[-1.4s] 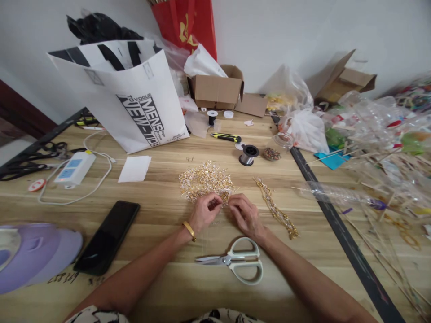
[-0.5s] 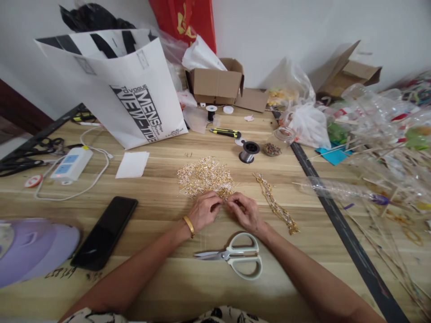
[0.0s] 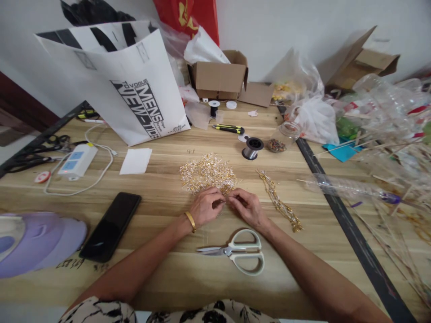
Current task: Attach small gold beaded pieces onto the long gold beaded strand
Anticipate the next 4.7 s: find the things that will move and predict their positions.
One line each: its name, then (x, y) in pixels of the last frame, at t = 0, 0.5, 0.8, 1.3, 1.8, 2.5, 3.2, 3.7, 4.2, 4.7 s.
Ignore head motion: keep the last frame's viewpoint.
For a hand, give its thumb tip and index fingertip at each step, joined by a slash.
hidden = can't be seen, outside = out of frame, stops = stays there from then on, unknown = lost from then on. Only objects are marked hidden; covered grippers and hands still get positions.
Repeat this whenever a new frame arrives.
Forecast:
black spool of wire: (253, 148) (253, 148) (253, 148) (253, 148) (253, 148) (252, 142) (255, 140) (255, 138) (251, 139) (251, 139)
left hand: (222, 202)/(226, 205) (228, 199)/(224, 204) (227, 197)/(223, 205) (228, 184)/(226, 187) (261, 154)/(259, 128) (258, 151)/(266, 130) (255, 145)/(261, 128) (255, 142)/(263, 127) (224, 180)/(227, 177) (225, 199)/(223, 204)

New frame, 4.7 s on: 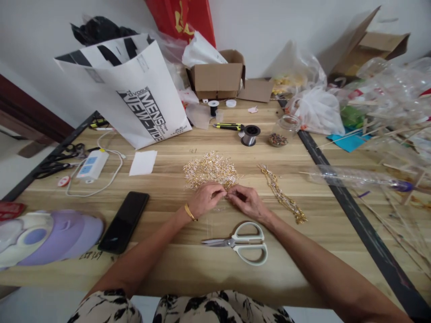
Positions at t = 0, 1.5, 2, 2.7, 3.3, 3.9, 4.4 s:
small gold beaded piece on thin wire: (226, 192) (234, 185) (240, 181) (239, 181) (238, 180) (231, 185) (230, 188)
left hand: (226, 193)/(225, 199) (223, 195)/(224, 197) (218, 189)/(222, 191) (224, 197)/(222, 199) (222, 191)/(222, 194) (222, 185)/(220, 185) (227, 190)/(225, 190)
right hand: (229, 197)/(228, 199) (238, 186)/(237, 185) (244, 180)/(243, 184) (243, 180)/(241, 184) (241, 182)/(239, 184) (235, 190)/(234, 192) (234, 193)/(233, 196)

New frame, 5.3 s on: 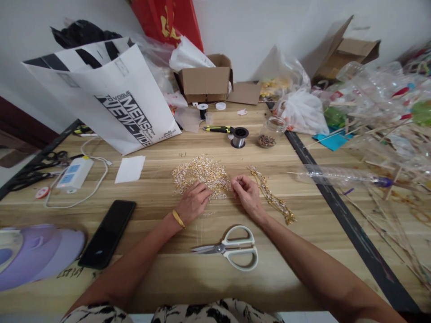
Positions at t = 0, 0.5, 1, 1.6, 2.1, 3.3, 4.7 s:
small gold beaded piece on thin wire: (230, 183) (231, 181) (232, 182) (232, 183) (230, 186) (215, 202) (215, 197)
left hand: (210, 196)/(213, 197) (220, 197)/(220, 197) (226, 195)/(225, 196) (230, 197)/(228, 196) (224, 195)/(225, 195) (213, 213)/(213, 216) (215, 199)/(213, 194)
right hand: (232, 181)/(233, 186) (234, 180)/(234, 185) (234, 181)/(234, 185) (234, 181)/(235, 185) (232, 184)/(231, 187) (219, 203)/(217, 205) (219, 202)/(220, 204)

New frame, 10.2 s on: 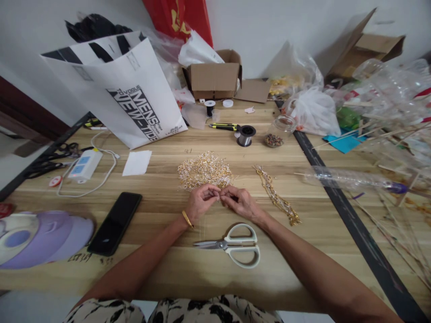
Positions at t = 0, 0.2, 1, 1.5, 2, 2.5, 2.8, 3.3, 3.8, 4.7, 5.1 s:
left hand: (220, 199)/(220, 193) (221, 200)/(220, 193) (221, 199)/(220, 192) (221, 200)/(220, 193) (223, 202)/(222, 193) (221, 195)/(220, 201) stops

